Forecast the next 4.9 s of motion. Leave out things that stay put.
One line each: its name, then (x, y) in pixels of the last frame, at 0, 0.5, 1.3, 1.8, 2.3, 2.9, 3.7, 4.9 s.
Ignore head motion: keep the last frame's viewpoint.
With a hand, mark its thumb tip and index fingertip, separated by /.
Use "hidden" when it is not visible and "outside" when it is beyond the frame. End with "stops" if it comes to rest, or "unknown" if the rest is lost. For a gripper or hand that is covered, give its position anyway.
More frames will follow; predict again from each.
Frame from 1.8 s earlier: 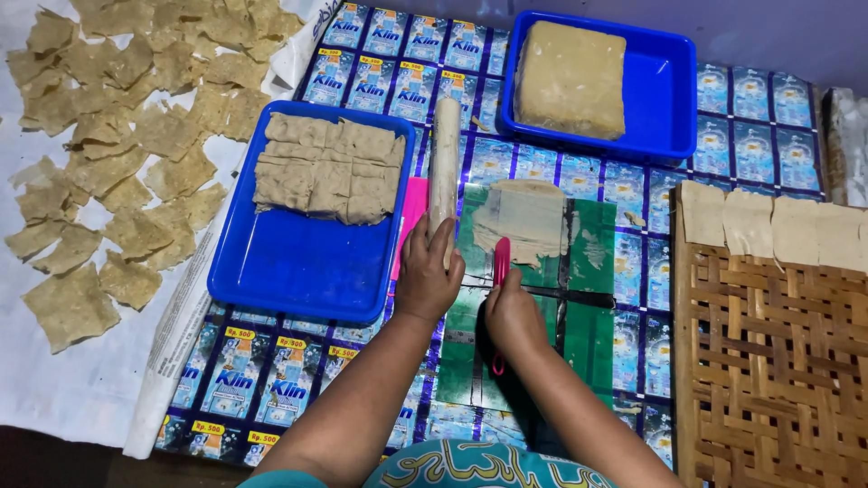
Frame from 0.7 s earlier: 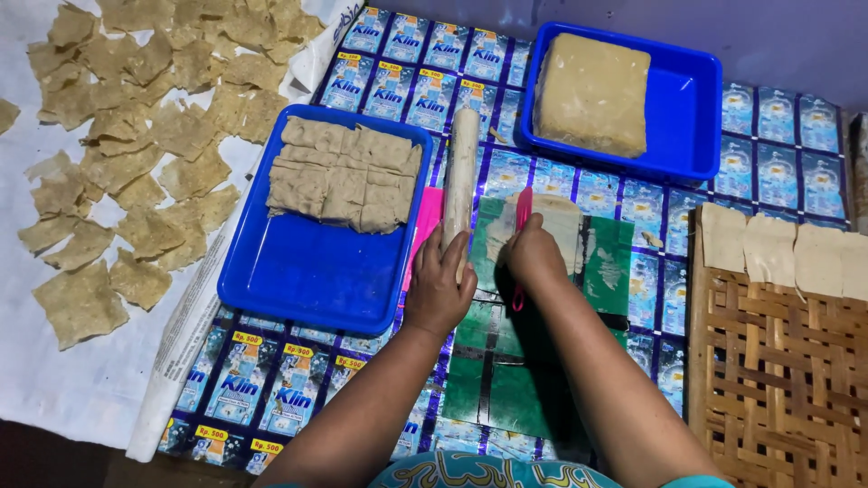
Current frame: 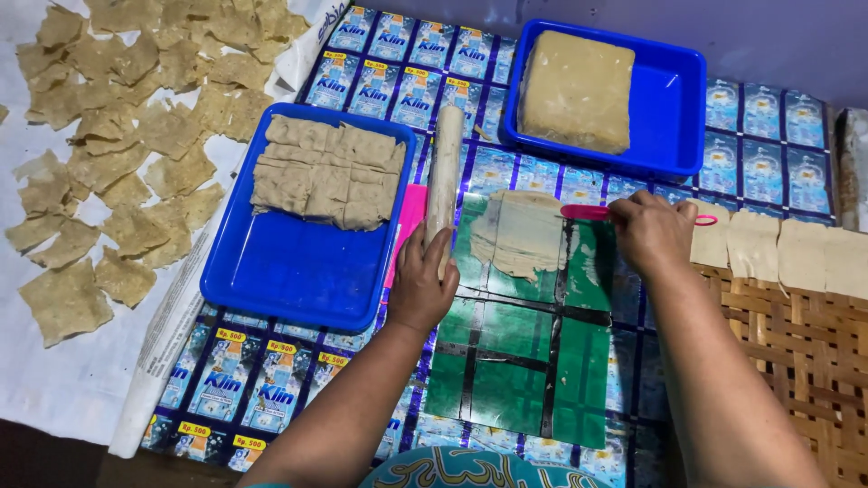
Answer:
pink plastic spatula: (602, 213) (582, 211) (553, 207) (597, 249) (568, 244) (531, 237) (583, 284) (583, 271)
right hand: (619, 223)/(615, 220) (598, 222)/(593, 216) (569, 221)/(565, 212) (615, 265)/(608, 252) (587, 252)/(584, 250) (545, 252)/(543, 241) (578, 290)/(588, 300) (587, 276)/(590, 275)

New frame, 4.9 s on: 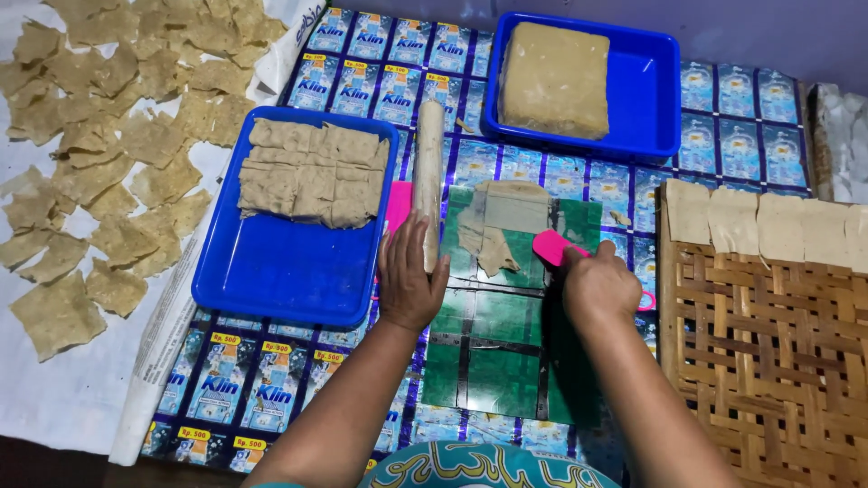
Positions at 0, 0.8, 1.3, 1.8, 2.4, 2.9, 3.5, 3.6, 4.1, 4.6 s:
pink plastic spatula: (567, 255) (567, 212) (568, 233) (604, 243) stops
small rectangular dough piece: (517, 213) (508, 199) (503, 190) (582, 263) (678, 308) (691, 265) (691, 275) stops
left hand: (449, 255)/(428, 220) (535, 234)/(525, 209) (509, 186)/(502, 185) (570, 237)/(560, 238) (590, 325)/(586, 327) (577, 340)/(587, 343) stops
right hand: (572, 261)/(575, 260) (583, 219)/(587, 226) (566, 253)/(561, 243) (636, 267)/(599, 257) (727, 303)/(696, 292) (733, 270)/(720, 265) (729, 288)/(719, 282) (729, 288)/(720, 282) (728, 288)/(710, 285) (740, 284)/(713, 282)

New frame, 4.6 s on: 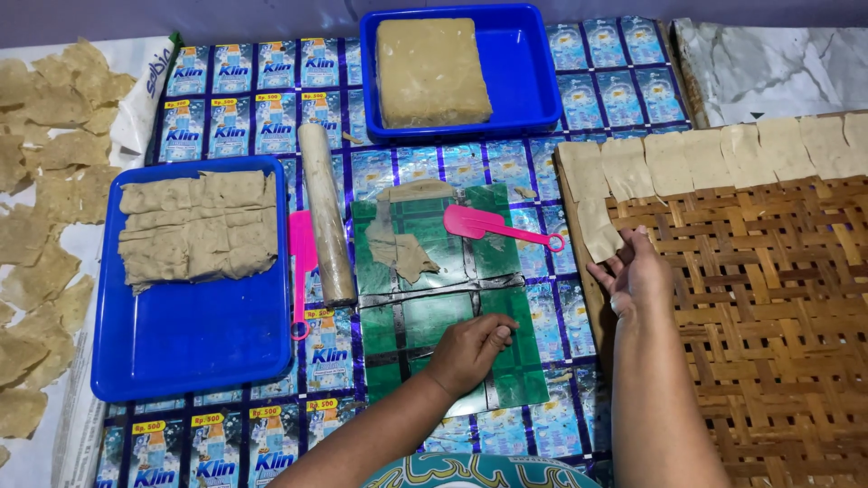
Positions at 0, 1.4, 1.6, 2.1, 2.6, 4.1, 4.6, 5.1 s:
pink plastic spatula: (496, 228) (445, 256) (466, 243) (477, 254) (490, 186) (496, 204) (472, 212) (499, 221)
thin ragged dough sheet: (401, 252) (401, 252) (401, 252) (411, 231) (409, 211) (414, 191) (407, 191) (397, 193)
left hand: (503, 328)/(513, 328) (369, 272)/(370, 240) (381, 272)/(379, 242) (408, 262)/(402, 244) (402, 209)/(398, 208) (407, 216)/(409, 196) (406, 207)/(408, 198) (364, 214)/(361, 175)
right hand: (647, 227)/(625, 229) (474, 276)/(474, 268) (496, 267)/(495, 257) (512, 261)/(495, 251) (519, 206)/(512, 195) (519, 219)/(520, 211) (500, 237)/(478, 207) (516, 243)/(518, 239)

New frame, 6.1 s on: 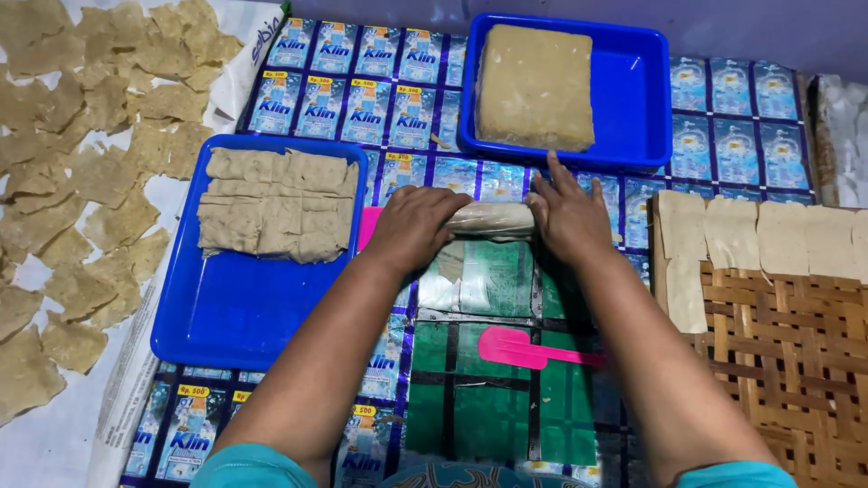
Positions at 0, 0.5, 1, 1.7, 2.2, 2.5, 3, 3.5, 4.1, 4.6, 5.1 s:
rolling pin: (488, 220) (495, 217) (492, 214) (493, 222) (485, 246) (484, 262) (484, 269) (489, 232) (482, 263) (482, 294) (483, 244)
left hand: (450, 235)/(468, 199) (475, 199)/(468, 179) (446, 186)/(451, 149) (447, 195)/(441, 153) (449, 229)/(449, 192) (448, 259)/(447, 220) (451, 259)/(445, 228) (449, 184)/(444, 151) (446, 251)/(446, 217) (442, 310)/(442, 269) (449, 210)/(442, 182)
right hand: (534, 199)/(535, 179) (533, 195)/(551, 161) (540, 183)/(546, 143) (531, 158)/(551, 118) (522, 228)/(546, 188) (521, 260)/(545, 220) (519, 260)/(546, 226) (522, 183)/(537, 148) (518, 255)/(544, 214) (509, 317)/(543, 268) (514, 205)/(530, 173)

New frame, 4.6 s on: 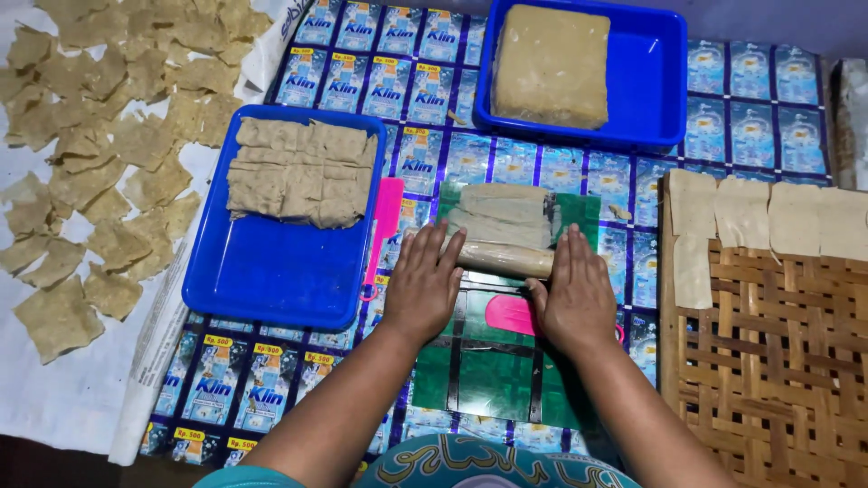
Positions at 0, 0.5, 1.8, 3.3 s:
pink plastic spatula: (526, 319) (526, 319) (526, 319) (548, 289)
rolling pin: (500, 258) (504, 210) (503, 215) (429, 190)
left hand: (461, 270)/(463, 230) (472, 173)/(466, 148) (476, 186)/(471, 158) (436, 266)/(437, 227)
right hand: (526, 281)/(563, 234) (537, 172)/(554, 142) (534, 184)/(559, 153) (544, 306)/(554, 311)

